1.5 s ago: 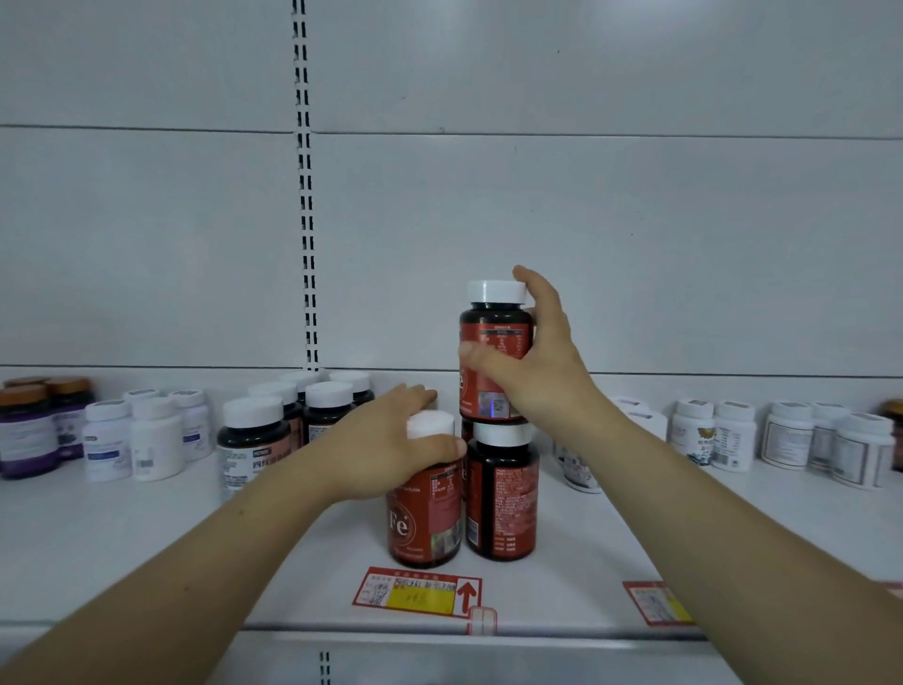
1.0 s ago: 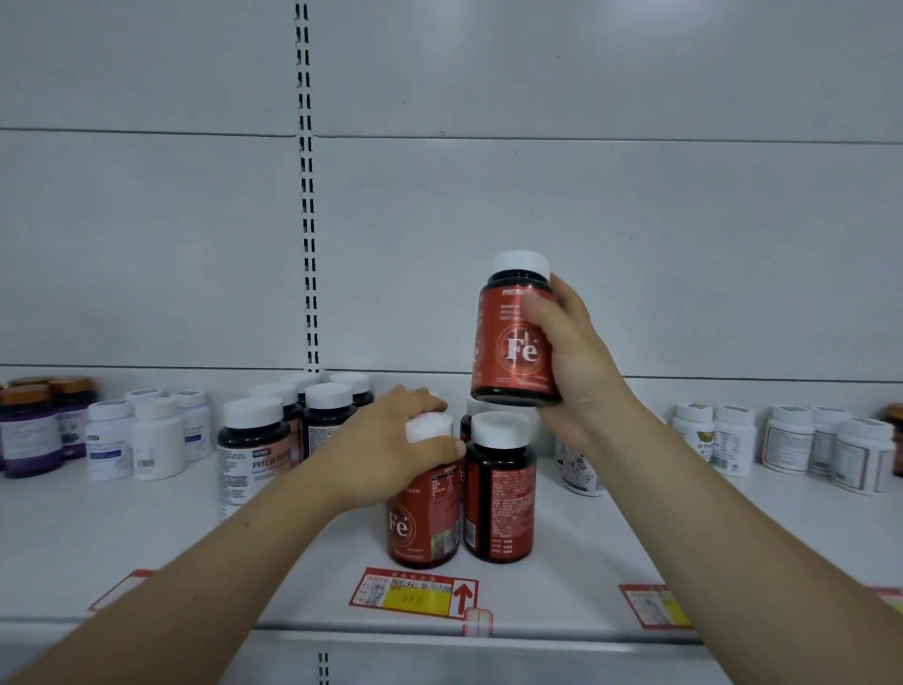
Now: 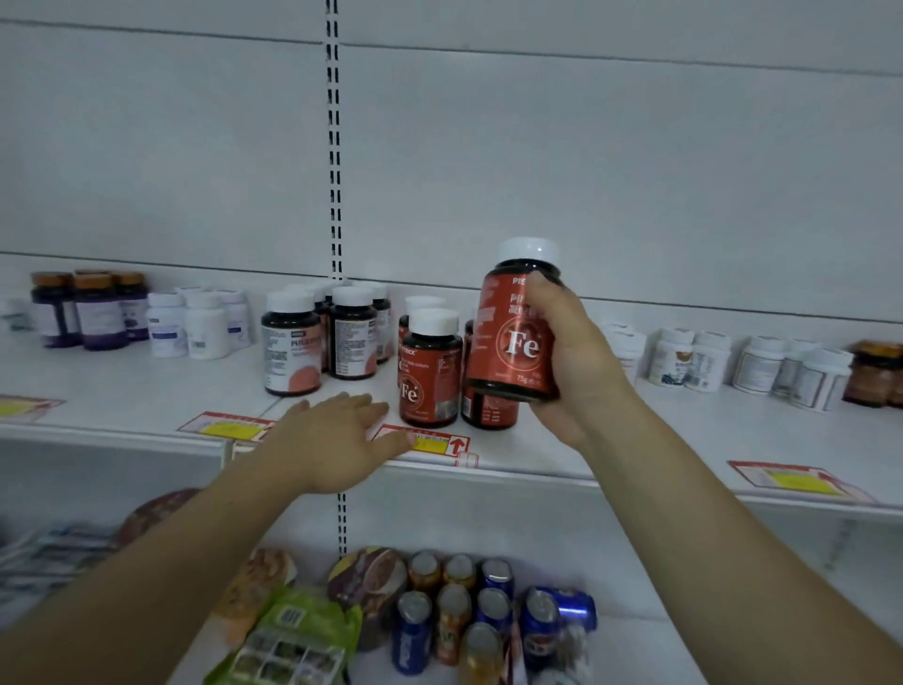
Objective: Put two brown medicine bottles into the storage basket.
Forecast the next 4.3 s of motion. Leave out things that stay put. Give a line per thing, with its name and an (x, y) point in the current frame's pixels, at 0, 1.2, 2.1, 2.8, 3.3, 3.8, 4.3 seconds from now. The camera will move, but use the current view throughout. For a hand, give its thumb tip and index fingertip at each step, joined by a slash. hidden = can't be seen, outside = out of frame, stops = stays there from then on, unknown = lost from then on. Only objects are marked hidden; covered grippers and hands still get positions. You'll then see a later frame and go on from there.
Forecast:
red-label Fe bottle with white cap: (516, 321) (488, 423) (463, 402) (489, 396) (482, 377) (485, 358) (490, 358)
red-label Fe bottle with white cap: (430, 369) (430, 369) (430, 369) (430, 369) (434, 361) (444, 348) (447, 346)
red-label Fe bottle with white cap: (488, 401) (488, 401) (488, 401) (488, 401) (485, 324) (490, 310) (491, 319)
left hand: (414, 433)/(390, 395) (413, 432)/(387, 400) (409, 427)/(385, 413) (415, 432)/(389, 392) (442, 400)/(432, 316) (447, 390)/(438, 306) (448, 376)/(416, 300)
right hand: (511, 290)/(500, 276) (512, 374)/(452, 378) (490, 355)/(518, 291) (475, 376)/(513, 308) (468, 372)/(498, 311) (472, 355)/(497, 303) (476, 349)/(504, 291)

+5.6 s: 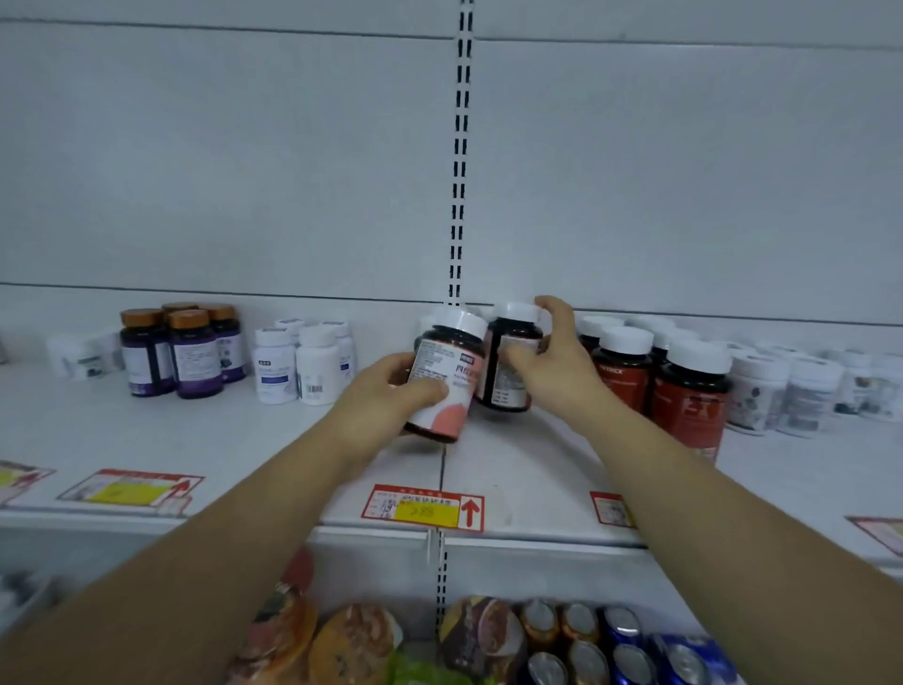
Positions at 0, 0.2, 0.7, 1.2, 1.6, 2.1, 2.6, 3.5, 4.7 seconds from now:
brown bottle with pink and white label: (444, 376) (424, 351) (410, 343) (417, 345) (403, 350) (404, 354) (409, 354) (422, 349) (438, 408)
brown bottle with pink and white label: (511, 357) (520, 333) (513, 346) (512, 352) (514, 349) (512, 351) (515, 355) (514, 343) (508, 403)
left hand: (441, 382)/(435, 362) (414, 360)/(433, 348) (412, 344)/(430, 336) (405, 318)/(435, 336) (384, 319)/(425, 331) (391, 324)/(418, 333) (405, 346)/(422, 332) (392, 326)/(400, 287) (454, 419)/(433, 341)
right hand: (506, 342)/(532, 293) (536, 313)/(545, 272) (512, 319)/(484, 315) (499, 325)/(477, 325) (501, 327)/(479, 322) (506, 327)/(486, 324) (509, 337)/(494, 309) (522, 306)/(512, 269) (489, 383)/(504, 332)

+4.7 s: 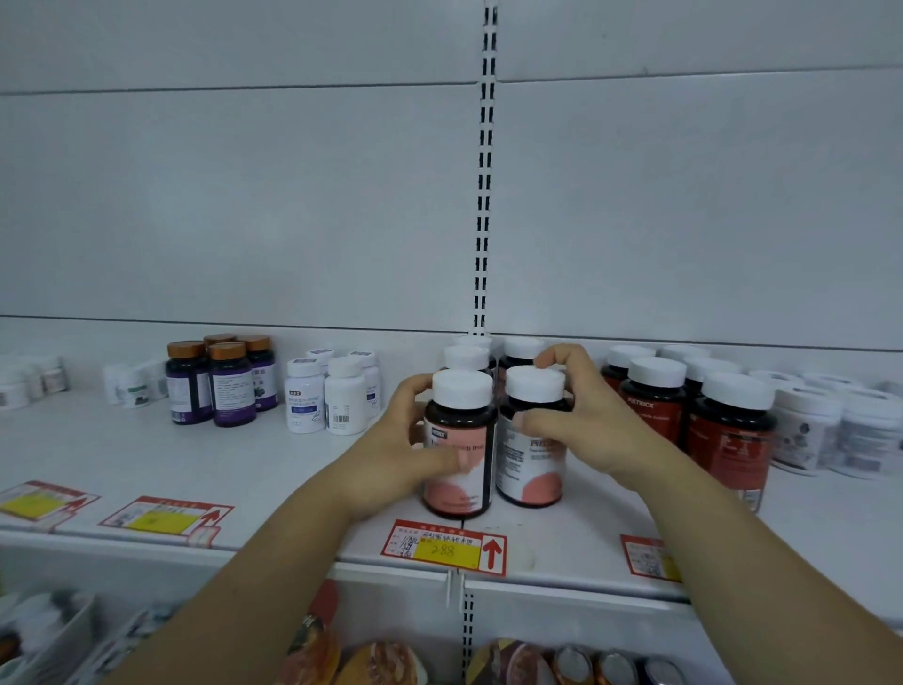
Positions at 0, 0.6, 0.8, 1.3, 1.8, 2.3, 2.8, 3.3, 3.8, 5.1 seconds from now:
brown bottle with pink and white label: (466, 362) (467, 364) (467, 365) (464, 308) (440, 311) (412, 457) (407, 476) (410, 470) (403, 462) (317, 439)
brown bottle with pink and white label: (521, 359) (522, 364) (518, 363) (548, 296) (584, 339) (550, 487) (565, 486) (554, 482) (550, 472) (526, 468)
left hand: (475, 455)/(455, 374) (480, 356)/(479, 340) (477, 361)/(476, 348) (457, 225)/(471, 225) (452, 316)/(417, 209) (387, 412)/(449, 407) (373, 425)/(454, 423) (358, 434)/(436, 437) (388, 423)/(446, 430) (394, 533)/(367, 450)
right hand: (511, 418)/(526, 365) (503, 347)/(518, 328) (511, 350)/(526, 345) (549, 213)/(552, 217) (569, 320)/(605, 223) (534, 458)/(535, 382) (580, 437)/(522, 421) (534, 464)/(524, 403) (534, 434)/(533, 384) (521, 444)/(523, 386)

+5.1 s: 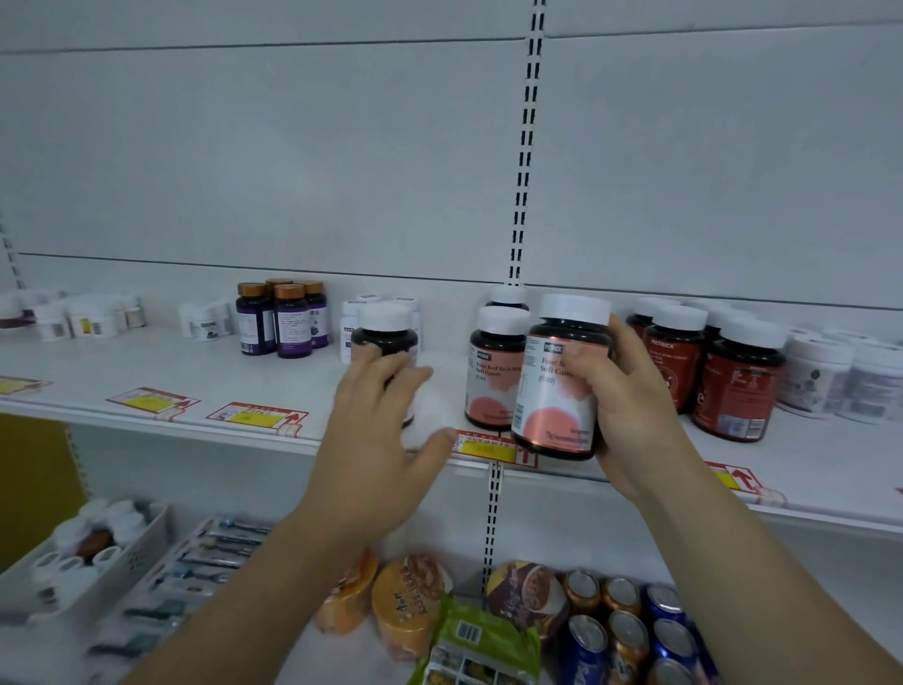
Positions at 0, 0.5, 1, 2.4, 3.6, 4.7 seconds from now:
brown bottle with pink and white label: (562, 377) (588, 389) (596, 373) (587, 374) (602, 348) (573, 346)
left hand: (451, 425)/(426, 365) (458, 435)/(425, 386) (497, 450)/(466, 430) (495, 449)/(463, 435) (491, 443)/(460, 445) (491, 444)/(465, 457)
right hand: (559, 356)/(561, 313) (584, 366)/(584, 321) (581, 335)/(575, 315) (600, 319)/(622, 273) (583, 322)/(618, 265) (510, 270)/(521, 242)

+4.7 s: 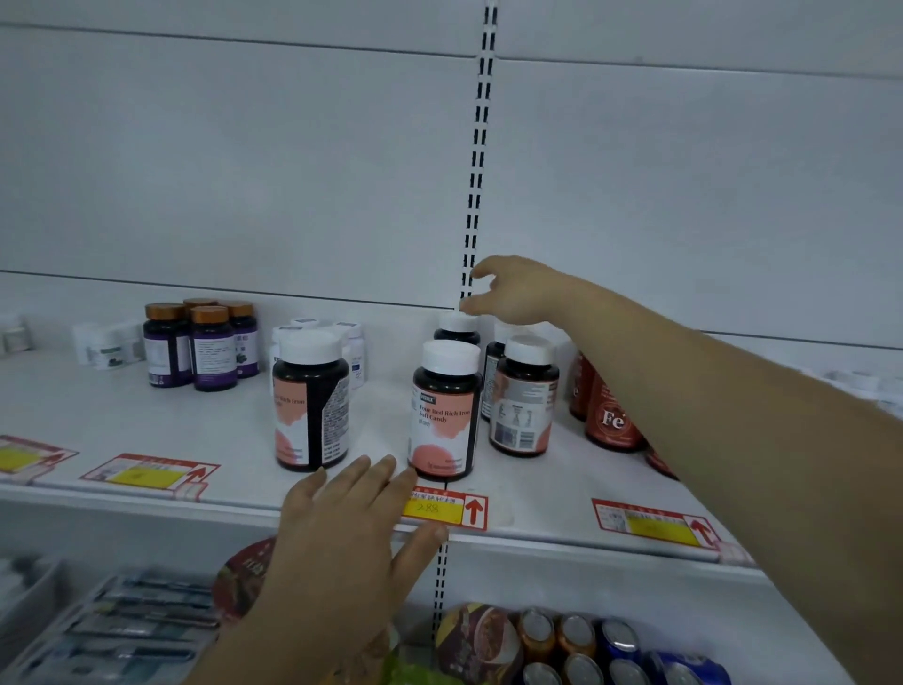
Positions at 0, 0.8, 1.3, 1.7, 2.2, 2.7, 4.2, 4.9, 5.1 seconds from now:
brown bottle with pink and white label: (310, 400) (310, 400) (310, 400) (310, 400) (310, 400) (309, 395) outside outside outside
brown bottle with pink and white label: (457, 336) (482, 227) (563, 487) (549, 466) (536, 487) (437, 453) outside outside outside
left hand: (434, 501)/(407, 510) (433, 505)/(401, 508) (446, 524)/(416, 457) (439, 525)/(414, 459) (440, 522)/(413, 462) (361, 417)/(272, 345) outside outside outside
right hand: (459, 299)/(472, 268) (508, 150)/(517, 149) (541, 381)/(565, 346) (508, 451)/(587, 346) (486, 463)/(534, 382) (391, 434)/(466, 314) outside outside outside

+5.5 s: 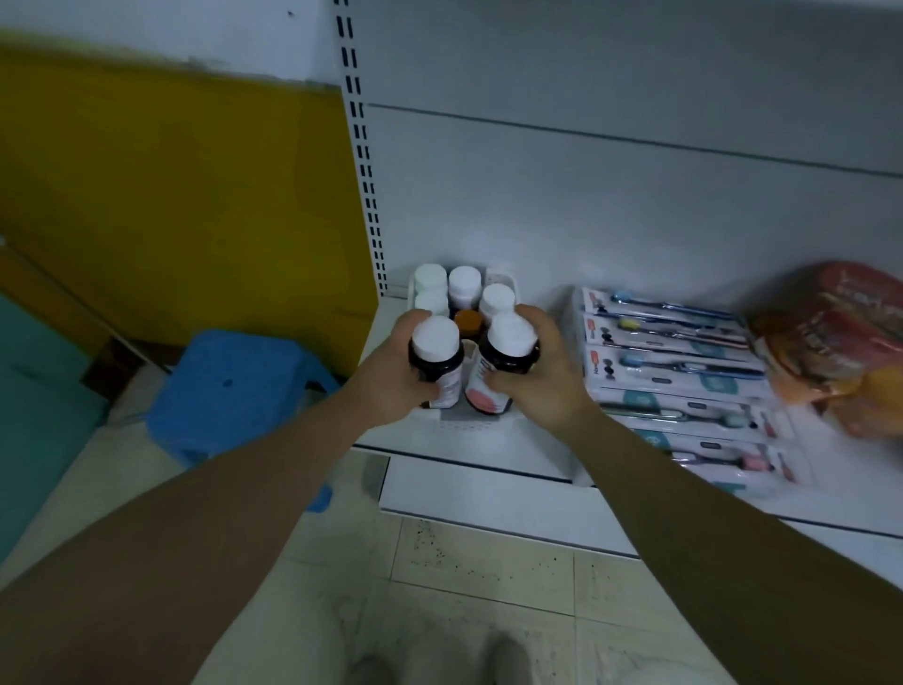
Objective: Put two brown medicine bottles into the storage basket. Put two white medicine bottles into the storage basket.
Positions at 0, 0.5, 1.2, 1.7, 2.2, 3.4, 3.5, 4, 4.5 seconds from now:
brown bottle with pink and white label: (437, 363) (432, 381) (432, 381) (436, 379) (437, 379) (439, 379) (446, 382) hidden hidden
brown bottle with pink and white label: (501, 364) (491, 354) (479, 333) (496, 359) (490, 355) (477, 321) (477, 321) hidden hidden
left hand: (444, 391)/(431, 318) (438, 411)/(431, 350) (439, 402)/(432, 355) (440, 394)/(437, 348) (444, 403)/(438, 347) (448, 399)/(437, 334) (471, 405)/(462, 334) outside unknown
right hand: (484, 375)/(511, 309) (478, 374)/(504, 308) (466, 337)/(483, 281) (483, 377)/(504, 315) (475, 372)/(496, 310) (495, 306)/(516, 279) (521, 308)/(542, 276) outside unknown

